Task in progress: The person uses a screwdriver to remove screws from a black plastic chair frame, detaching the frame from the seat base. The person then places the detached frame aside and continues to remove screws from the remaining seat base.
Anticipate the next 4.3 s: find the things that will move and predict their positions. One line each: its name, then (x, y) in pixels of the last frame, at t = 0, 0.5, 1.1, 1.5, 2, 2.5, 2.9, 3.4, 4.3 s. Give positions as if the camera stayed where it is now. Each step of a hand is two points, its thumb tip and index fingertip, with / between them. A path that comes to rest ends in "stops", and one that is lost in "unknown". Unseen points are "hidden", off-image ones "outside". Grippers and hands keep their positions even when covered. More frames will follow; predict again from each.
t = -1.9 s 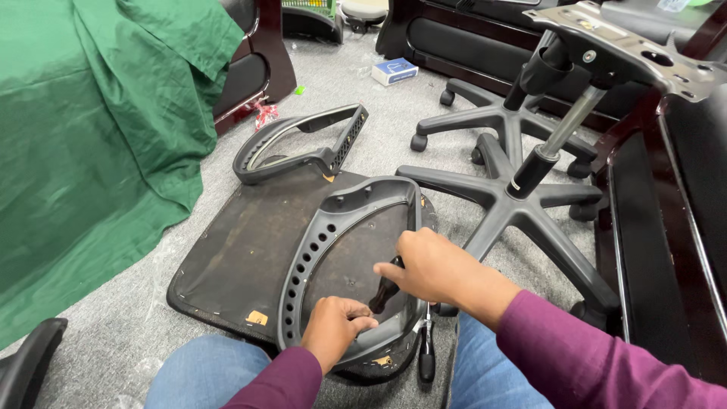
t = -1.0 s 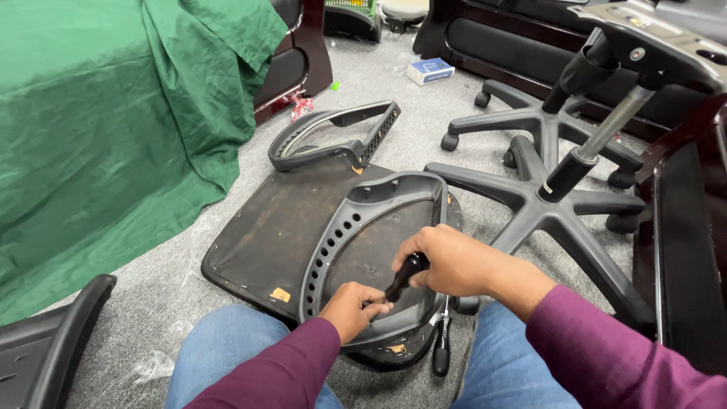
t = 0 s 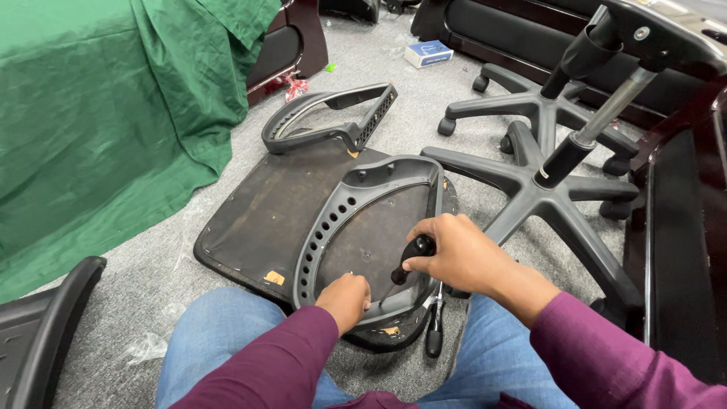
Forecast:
black-handled screwdriver: (408, 262) (411, 263) (410, 263) (372, 261) (356, 260) (358, 257) (346, 259) (331, 259) (329, 248)
black plastic armrest frame with round holes: (329, 222) (329, 222) (329, 222) (336, 222) (324, 226) (322, 226) (324, 227) (315, 230) (315, 230)
left hand: (365, 306)/(363, 303) (346, 278)/(349, 283) (341, 267)/(340, 264) (311, 292)/(296, 278) (309, 288)/(295, 271) (308, 288)/(294, 272) (309, 290)/(295, 274) (323, 288)/(328, 263) (332, 278)/(332, 270)
right hand: (409, 267)/(415, 244) (416, 266)/(422, 248) (406, 263)/(416, 249) (371, 260)/(379, 243) (356, 259)/(365, 242) (357, 251)/(367, 239) (339, 250)/(369, 241) (331, 266)/(325, 243) (336, 227)/(352, 223)

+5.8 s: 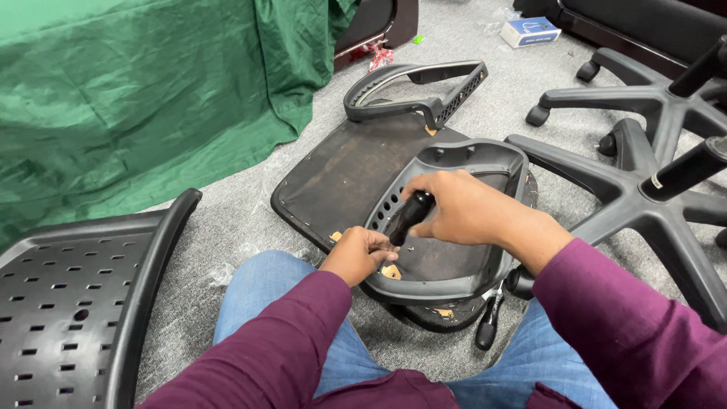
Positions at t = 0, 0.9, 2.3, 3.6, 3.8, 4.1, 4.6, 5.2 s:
black-handled screwdriver: (406, 223) (410, 227) (422, 233) (402, 232) (390, 236) (381, 234) (381, 238) (378, 243)
left hand: (397, 257)/(395, 257) (395, 261)/(398, 256) (380, 278)/(380, 272) (365, 235)/(358, 269) stops
right hand: (400, 231)/(392, 193) (412, 237)/(405, 209) (430, 233)/(431, 207) (390, 263)/(400, 262) (381, 265)/(393, 264) (383, 259)/(392, 262) (384, 262)/(389, 262) (385, 269)/(391, 265)

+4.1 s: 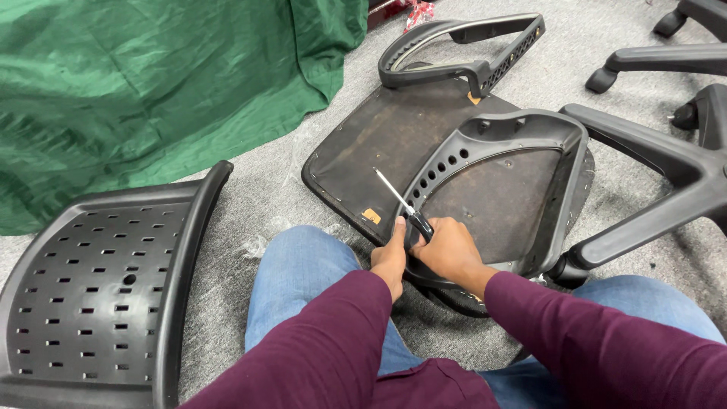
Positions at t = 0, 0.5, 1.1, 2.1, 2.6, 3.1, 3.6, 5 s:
black-handled screwdriver: (416, 219) (415, 224) (411, 227) (412, 227) (413, 226) (414, 226) (414, 226) (548, 223)
left hand: (399, 219)/(395, 248) (400, 220)/(392, 251) (400, 220)/(391, 252) (398, 220)/(400, 245) (399, 219)/(398, 247) (399, 217)/(399, 246) (399, 218)/(394, 248) (421, 208)/(428, 239)
right hand: (416, 246)/(426, 249) (417, 249)/(423, 249) (417, 255)/(424, 252) (410, 252)/(423, 259) (407, 248)/(424, 258) (416, 252)/(423, 259) (418, 251)/(428, 258) (525, 239)/(523, 246)

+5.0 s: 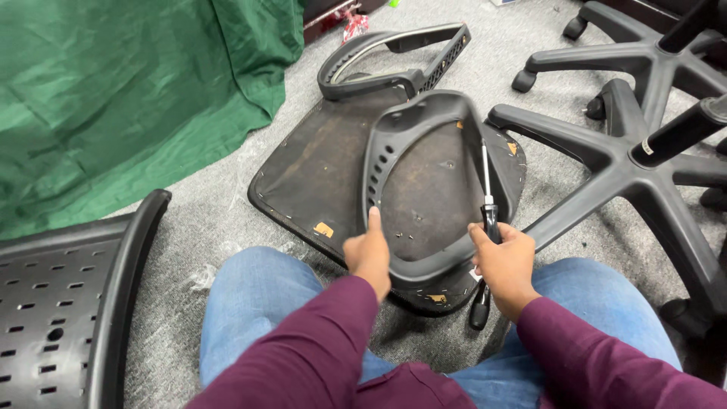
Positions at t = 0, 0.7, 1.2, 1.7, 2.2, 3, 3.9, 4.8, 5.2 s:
black-handled screwdriver: (490, 210) (496, 232) (509, 243) (530, 226) (530, 249) (495, 198) (419, 196) (397, 199) (391, 205)
black plastic armrest frame with round holes: (376, 174) (361, 219) (380, 230) (383, 240) (393, 251) (452, 250) (451, 249) (447, 250) (446, 256)
left hand: (374, 209)/(385, 238) (392, 259)/(402, 291) (377, 209)/(372, 225) (389, 266)/(379, 242) (335, 223)/(324, 227) (401, 277)/(397, 296) (378, 257)/(378, 253) (394, 246)/(390, 235) (409, 219)/(401, 209)
right hand: (471, 227)/(471, 234) (482, 246)/(484, 255) (475, 268)/(487, 275) (501, 242)/(507, 245) (505, 255)/(509, 259) (497, 215)/(490, 205) (417, 188)/(432, 170) (378, 177)/(407, 160) (387, 210)/(380, 197)

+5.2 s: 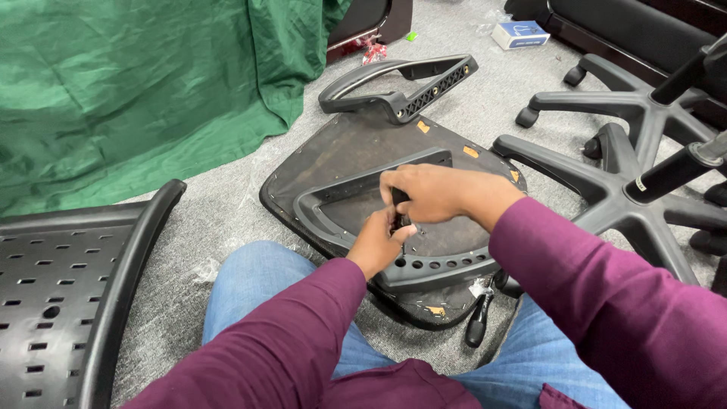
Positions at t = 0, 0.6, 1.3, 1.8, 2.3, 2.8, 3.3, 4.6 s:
right hand: (398, 214)/(392, 202) (382, 198)/(417, 188) (411, 208)/(407, 191) (392, 201)/(420, 186) (379, 195)/(411, 187) (383, 199)/(406, 180) (395, 200)/(402, 183) (404, 213)/(402, 213)

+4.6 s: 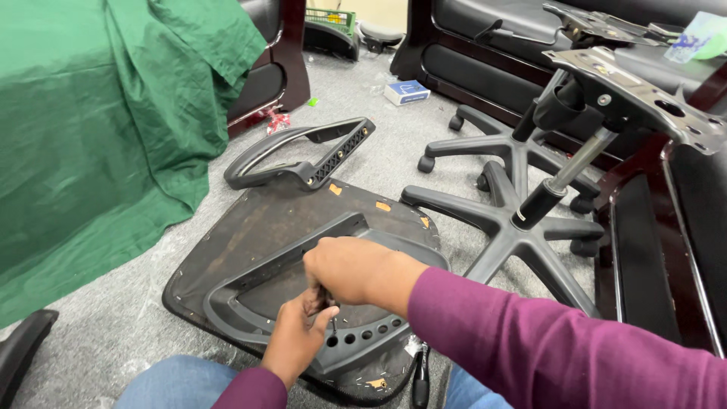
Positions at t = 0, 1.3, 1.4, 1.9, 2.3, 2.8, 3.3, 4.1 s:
black-handled screwdriver: (328, 298) (319, 299) (327, 300) (322, 299) (328, 301) (317, 299) (329, 307) (422, 313)
left hand: (335, 309)/(335, 295) (333, 312)/(330, 296) (337, 315)/(325, 306) (335, 314)/(320, 314) (338, 318)/(328, 310) (335, 314)/(324, 296) (335, 345)/(330, 311) (329, 345)/(329, 342)
right hand: (324, 302)/(322, 301) (315, 300)/(314, 278) (307, 293)/(334, 273) (305, 286)/(331, 266) (316, 295)/(341, 287) (308, 295)/(323, 271) (312, 307)/(336, 305) (432, 303)/(430, 312)

